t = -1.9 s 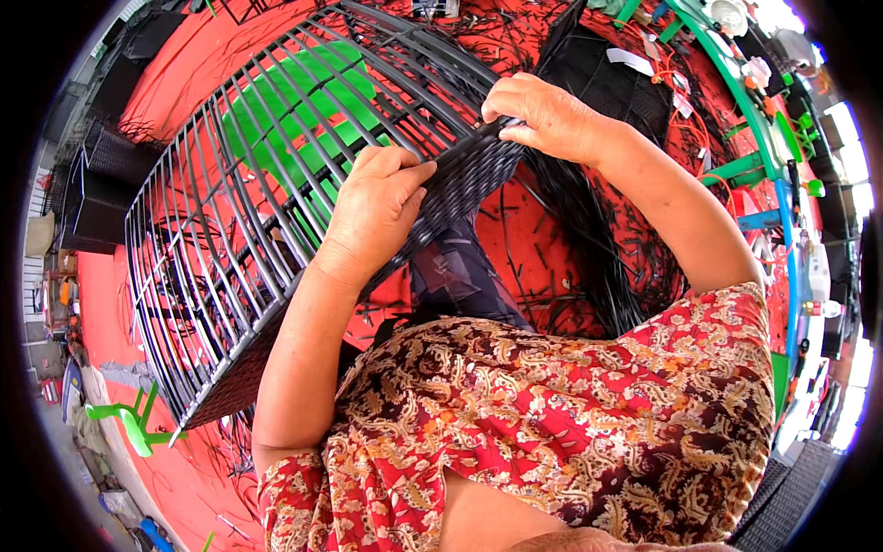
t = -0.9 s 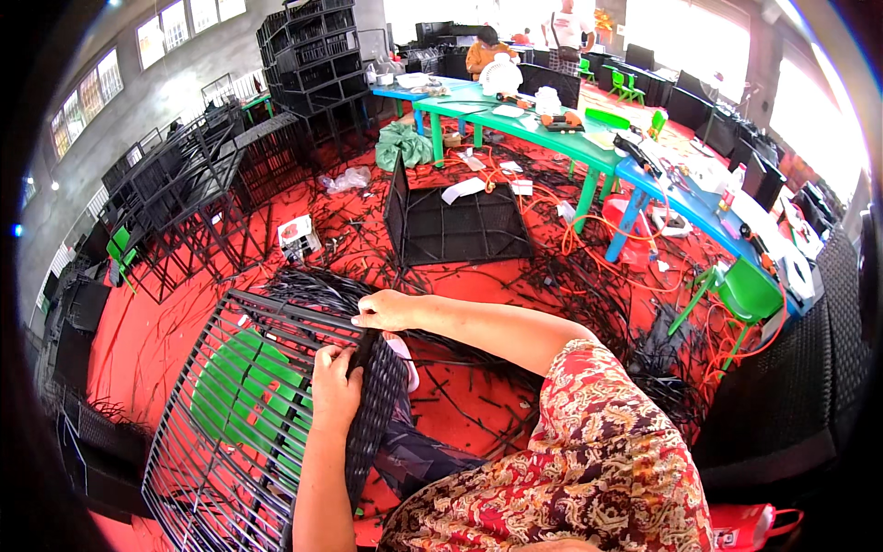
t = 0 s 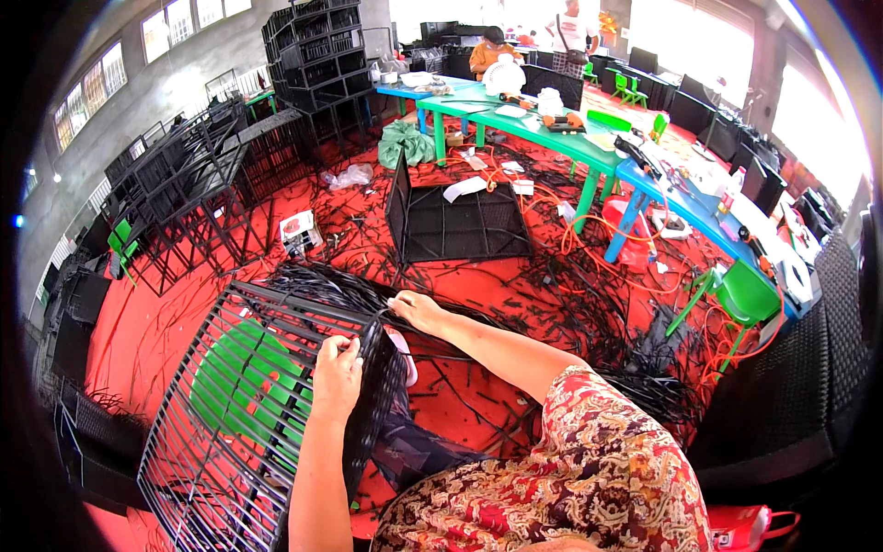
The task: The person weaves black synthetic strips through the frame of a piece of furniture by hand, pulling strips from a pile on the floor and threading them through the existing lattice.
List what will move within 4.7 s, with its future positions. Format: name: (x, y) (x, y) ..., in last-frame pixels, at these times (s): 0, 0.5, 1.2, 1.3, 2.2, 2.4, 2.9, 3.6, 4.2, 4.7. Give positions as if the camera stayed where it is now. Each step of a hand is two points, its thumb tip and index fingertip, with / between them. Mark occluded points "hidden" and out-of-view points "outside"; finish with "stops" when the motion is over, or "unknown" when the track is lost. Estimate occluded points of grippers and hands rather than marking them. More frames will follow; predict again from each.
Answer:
black partly woven furniture frame: (280, 414) (280, 418) (274, 448) (275, 457) (271, 486) (269, 465) (251, 461) (245, 473) (250, 469) (272, 472)
long black synthetic strip: (382, 310) (433, 384) (452, 382) stops
left hand: (357, 363)/(357, 342) (357, 364)/(353, 340) (335, 368)/(330, 330) (332, 373)/(326, 333) (340, 394)/(332, 348) (344, 379)/(339, 335) (330, 383)/(320, 336) (316, 388)/(310, 338) (333, 389)/(319, 335) (327, 381)/(320, 338)
right hand: (391, 302)/(395, 309) (452, 397)/(457, 403) (518, 444)/(519, 445) (527, 437)/(528, 437) (527, 506)/(525, 505) (540, 496)/(533, 491) (541, 403)/(544, 392) (528, 412)/(537, 401) (529, 423)/(531, 416) (543, 415)/(543, 417)

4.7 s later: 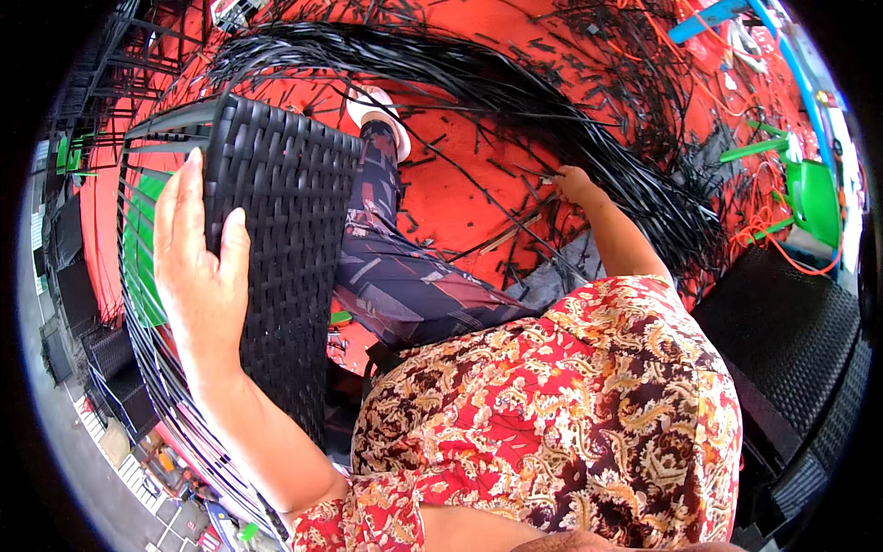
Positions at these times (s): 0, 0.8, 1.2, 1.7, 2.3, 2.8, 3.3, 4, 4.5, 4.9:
pair of black synthetic strips: (549, 177) (469, 257) (459, 191) (450, 203) (373, 198) (399, 178) (395, 186) (348, 253) (368, 221) (371, 245)
left hand: (225, 210)/(197, 152) (468, 190)/(482, 200) (386, 164)/(401, 159) (458, 229)/(482, 240) (368, 199)/(373, 187) (347, 200)/(354, 190) (342, 210)/(363, 188) (292, 268)/(310, 217) (289, 261)/(303, 241) (372, 231)/(390, 222)
right hand: (553, 180)/(553, 181) (499, 289)/(512, 281) (637, 263)/(639, 262) (503, 151)/(442, 166) (474, 225)/(472, 216) (562, 228)/(564, 221) (550, 221)/(538, 216) (411, 252)/(423, 250) (513, 224)/(522, 226) (369, 228)/(356, 221)

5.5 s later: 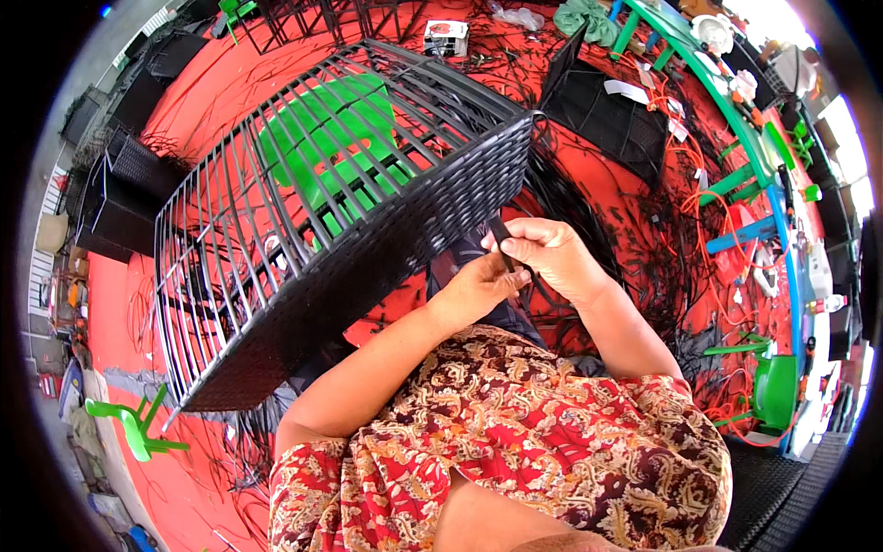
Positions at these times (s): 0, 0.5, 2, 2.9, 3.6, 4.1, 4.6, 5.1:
pair of black synthetic strips: (506, 253) (506, 277) (506, 103) (502, 112) (477, 104) (485, 117) (477, 103) (470, 103)
left hand: (524, 279)/(527, 270) (500, 274)/(495, 275) (453, 89)/(451, 98) (454, 99)/(447, 101) (465, 90)/(454, 96) (475, 114)/(468, 118) (464, 99)/(456, 104) (439, 107)/(429, 112)
right hand: (505, 243)/(496, 244) (510, 285)/(504, 287) (562, 104)/(565, 119) (551, 115)/(557, 131) (489, 108)/(504, 119) (490, 110)/(508, 120) (485, 102)/(494, 113) (589, 152)/(581, 163)

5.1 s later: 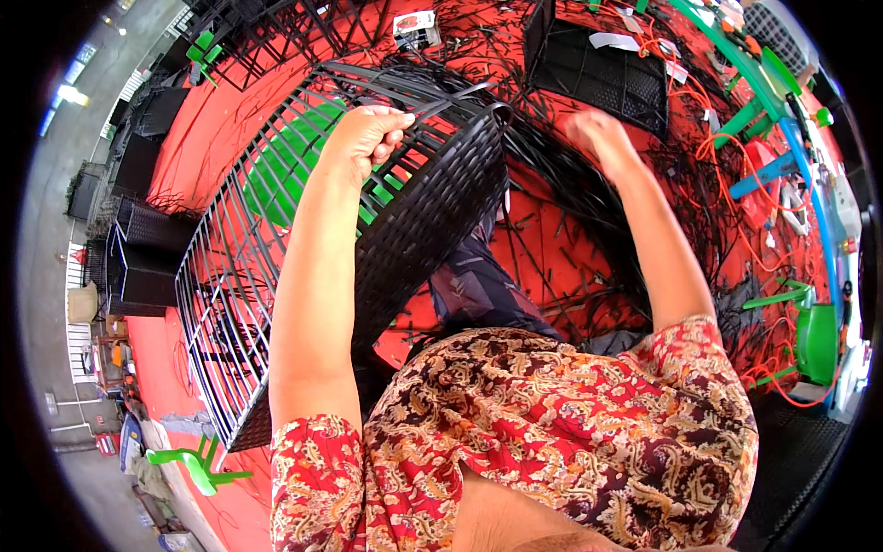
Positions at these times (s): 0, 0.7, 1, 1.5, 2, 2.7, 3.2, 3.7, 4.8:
pair of black synthetic strips: (439, 105) (430, 106) (425, 113) (430, 116) (416, 107) (437, 112) (435, 124) (408, 119) (415, 142)
left hand: (411, 117)/(403, 124) (406, 121)/(400, 125) (412, 117)/(412, 123) (417, 118)/(417, 125) (394, 123)/(394, 116) (431, 129)/(427, 119) (428, 134)/(425, 128) (408, 129)/(411, 127) (408, 153)/(397, 142)
right hand: (576, 121)/(571, 133) (543, 113)/(534, 113) (424, 103)/(418, 95) (428, 116)/(437, 114) (427, 93)/(448, 102) (441, 102)/(463, 95) (431, 119)/(444, 114) (406, 122)/(412, 123) (420, 139)/(439, 132)

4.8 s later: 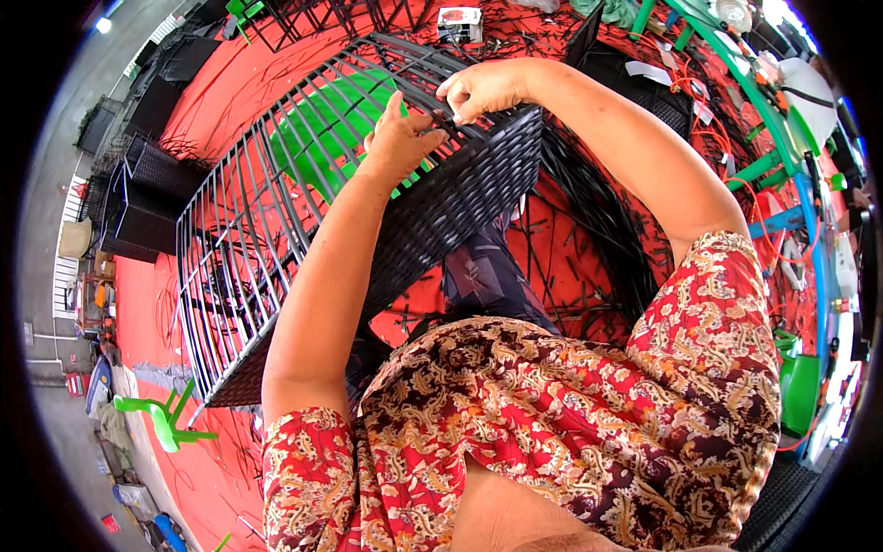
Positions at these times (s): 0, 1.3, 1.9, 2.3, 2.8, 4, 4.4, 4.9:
pair of black synthetic strips: (453, 127) (432, 126) (424, 139) (417, 137) (391, 156) (365, 169) (382, 173) (357, 173)
left hand: (444, 136)/(433, 124) (430, 134)/(433, 133) (417, 154)/(413, 140) (419, 150)/(415, 151) (373, 168)/(374, 162) (351, 194)/(352, 185) (375, 190)/(372, 177) (356, 187)/(355, 187)
right hand: (459, 125)/(478, 122) (428, 128)/(438, 126) (430, 133)/(449, 132) (420, 136)/(436, 134) (396, 147)/(422, 149) (371, 160)/(400, 160) (380, 171)/(406, 164) (361, 168)/(364, 157)

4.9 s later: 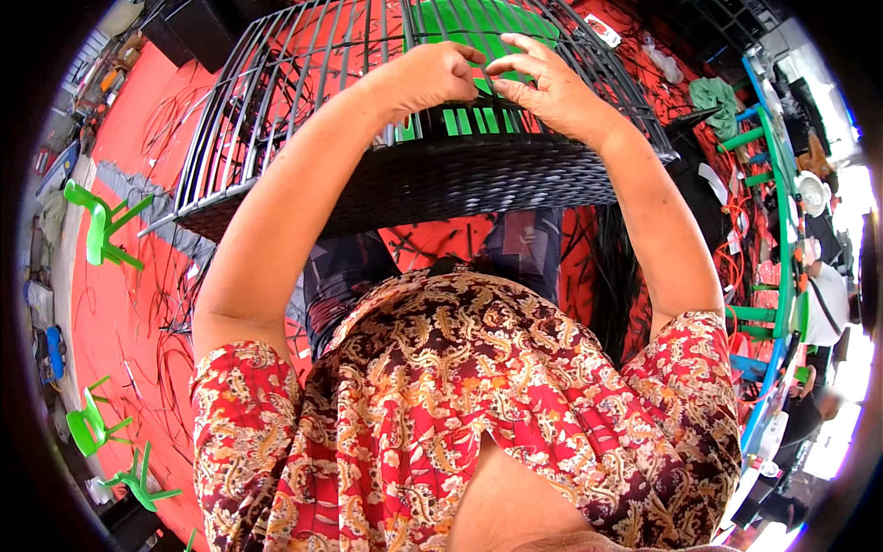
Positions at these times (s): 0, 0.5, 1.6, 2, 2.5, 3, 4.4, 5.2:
pair of black synthetic strips: (484, 87) (457, 101) (459, 98) (466, 105) (472, 106) (428, 96) (393, 105) (351, 106)
left hand: (476, 98)/(470, 98) (413, 98)/(416, 90) (442, 93)/(465, 77) (453, 97)/(448, 93) (463, 114)/(463, 106) (412, 100)/(415, 94) (366, 115)/(370, 102) (341, 111)/(336, 116)
right hand: (496, 86)/(497, 79) (476, 95)/(488, 108) (467, 104)/(473, 108) (476, 108)/(483, 114) (478, 104)/(491, 113) (439, 101)/(442, 95) (405, 87)/(432, 101) (357, 105)/(360, 95)

